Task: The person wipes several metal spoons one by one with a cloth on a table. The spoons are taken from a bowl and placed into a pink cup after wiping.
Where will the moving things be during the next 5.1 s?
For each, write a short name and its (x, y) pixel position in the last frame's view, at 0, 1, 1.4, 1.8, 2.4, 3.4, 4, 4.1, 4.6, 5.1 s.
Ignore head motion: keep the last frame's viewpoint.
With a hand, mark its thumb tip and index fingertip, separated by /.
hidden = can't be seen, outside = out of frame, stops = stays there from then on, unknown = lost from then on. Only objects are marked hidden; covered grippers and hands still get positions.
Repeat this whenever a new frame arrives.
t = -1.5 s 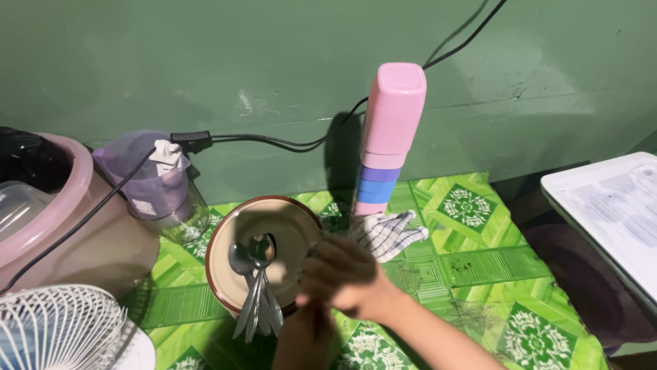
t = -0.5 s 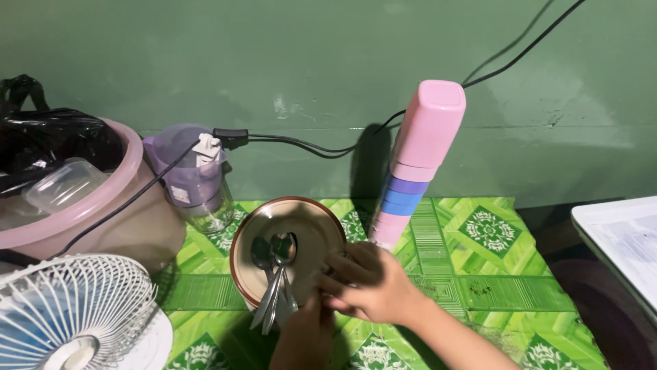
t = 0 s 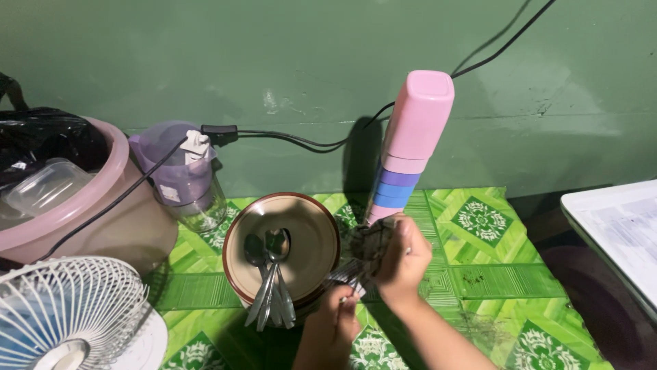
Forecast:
checkered white cloth: (365, 253) (348, 279) (382, 250) (365, 263) (396, 250) (359, 257) (354, 277) (360, 262) (350, 274) (368, 258)
metal spoon: (354, 293) (331, 283) hidden hidden hidden (336, 267) (334, 274) (334, 268) (330, 279) (338, 270)
left hand: (351, 308)/(353, 295) (323, 314)/(327, 294) (334, 317)/(325, 283) (348, 312)/(351, 304) (340, 313)/(337, 275) (334, 293)/(334, 286) (329, 297)/(330, 287) (328, 297)/(328, 284) (326, 305)/(328, 290) (327, 302)/(332, 293)
right hand: (401, 225)/(378, 230) (352, 256)/(349, 249) (326, 279)/(327, 271) (401, 228)/(377, 234) (336, 287)/(342, 270) (357, 263)/(353, 255) (346, 276)/(352, 262) (358, 270)/(365, 247) (340, 283)/(346, 260) (356, 267)/(366, 250)

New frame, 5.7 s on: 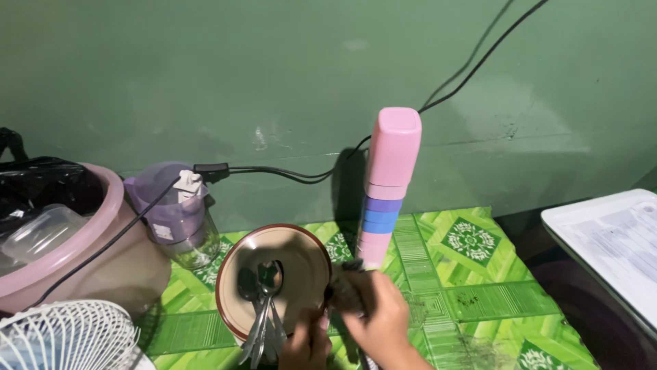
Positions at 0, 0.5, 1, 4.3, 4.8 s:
checkered white cloth: (347, 292) (351, 292) (352, 290) (339, 299) (369, 305)
right hand: (343, 300)/(345, 278) (346, 299)/(354, 276) (346, 298)/(350, 274) (330, 306)/(337, 312) (394, 285)/(375, 294)

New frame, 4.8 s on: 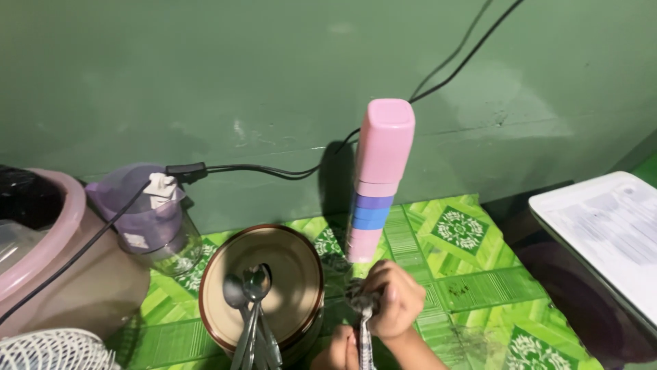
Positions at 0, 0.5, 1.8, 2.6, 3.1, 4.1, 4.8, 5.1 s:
checkered white cloth: (363, 306) (341, 289) (339, 300) (333, 301) (323, 301) (373, 296) (337, 294) (350, 275)
left hand: (350, 338)/(354, 335) (322, 360)/(328, 354) (326, 337)/(331, 328) (338, 350)/(337, 347) (331, 333)/(333, 329) (346, 339)/(350, 328) (326, 336)/(329, 321) (328, 326)/(332, 320)
right hand: (390, 284)/(369, 293) (324, 329)/(337, 329) (338, 299)/(349, 283) (315, 320)/(317, 301) (338, 273)/(332, 284) (403, 249)/(373, 252) (325, 302)/(346, 272) (359, 272)/(363, 250)

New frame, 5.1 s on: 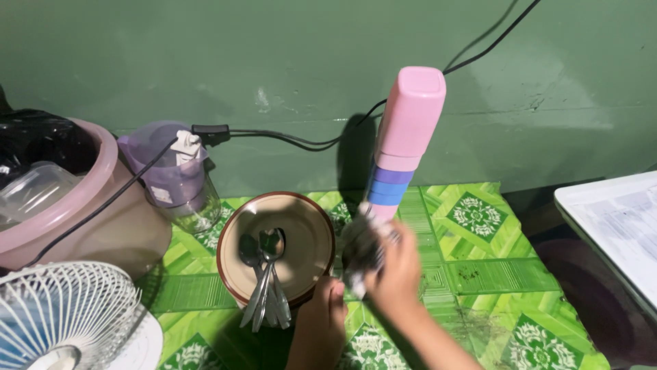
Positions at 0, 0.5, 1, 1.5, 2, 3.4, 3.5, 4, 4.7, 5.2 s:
checkered white cloth: (364, 247) (356, 251) (362, 257) (386, 232) (367, 270) (364, 249) (348, 261) (361, 239) (383, 228) (394, 214)
metal spoon: hidden (342, 280) (339, 284) (340, 266) hidden hidden hidden hidden hidden (348, 245)
left hand: (339, 293)/(343, 289) (343, 290)/(345, 286) (339, 300)/(337, 284) (333, 295)/(344, 294) (363, 314)/(362, 316) (350, 312)/(351, 302) (337, 305)/(339, 291) (349, 295)/(351, 292) (335, 305)/(339, 290) (331, 291)/(337, 288)
right hand: (374, 244)/(380, 223) (352, 267)/(368, 226) (347, 265)/(364, 236) (401, 233)/(413, 210) (348, 267)/(364, 254) (375, 222)/(367, 233) (356, 247)/(358, 245) (374, 212)/(366, 220) (326, 265)/(336, 263) (422, 184)/(402, 194)

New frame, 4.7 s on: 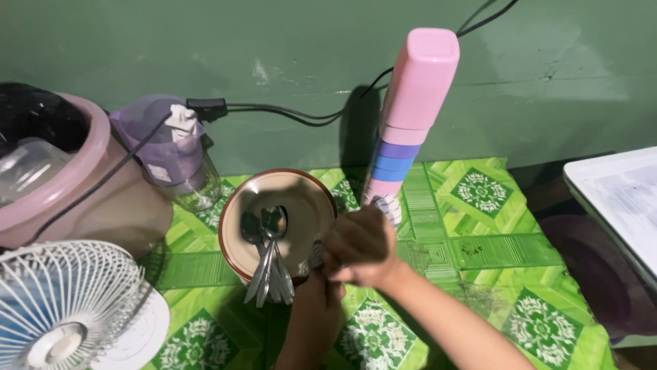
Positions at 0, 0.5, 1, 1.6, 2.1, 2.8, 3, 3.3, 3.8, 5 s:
checkered white cloth: (382, 211) (393, 197) (358, 243) (357, 246) (357, 247) (360, 226) (341, 231) (342, 231) (341, 220) (380, 224)
metal spoon: hidden (346, 229) (345, 225) (346, 226) (344, 227) (347, 255) (348, 263) (335, 258) hidden hidden
left hand: (334, 289)/(338, 274) (329, 274)/(335, 272) (333, 275)/(337, 264) (333, 276)/(334, 265) (331, 273)/(334, 265) (337, 285)/(337, 275) (346, 291)/(346, 276) (336, 291)/(337, 265) (334, 279)/(336, 264) (331, 287)/(326, 277)
right hand: (323, 248)/(334, 246) (422, 165)/(401, 176) (327, 249)/(340, 241) (339, 250)/(355, 229) (331, 253)/(341, 247) (323, 262)/(334, 230) (349, 217)/(353, 218) (344, 223)/(350, 218) (349, 213)/(351, 211) (322, 256)/(335, 256)

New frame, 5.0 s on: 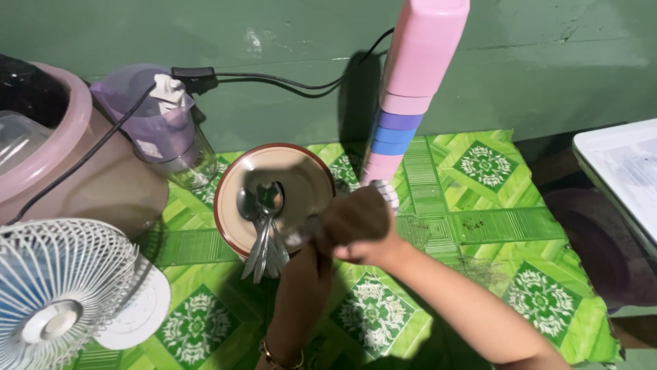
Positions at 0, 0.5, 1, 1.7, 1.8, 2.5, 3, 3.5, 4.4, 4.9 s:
checkered white cloth: (378, 197) (381, 192) (386, 195) (350, 195) (368, 186) (349, 210) (357, 209) (390, 175) (359, 232) (346, 193)
metal spoon: hidden hidden hidden (349, 240) (352, 239) (323, 206) (330, 225) (337, 215) (343, 247) hidden
left hand: (329, 262)/(324, 252) (330, 256)/(325, 250) (337, 258)/(336, 252) (348, 263)/(350, 247) (353, 258)/(355, 251) (320, 241)/(323, 232) (335, 251)/(339, 246) (320, 249)/(316, 237) (341, 258)/(339, 246) (322, 254)/(314, 238)
right hand: (318, 232)/(332, 231) (319, 214)/(330, 224) (327, 226)/(337, 223) (371, 175)/(368, 187) (398, 158)/(380, 175) (356, 226)/(366, 189) (352, 218)/(362, 199) (392, 184)/(403, 167) (360, 202)/(358, 196) (327, 230)/(323, 215)

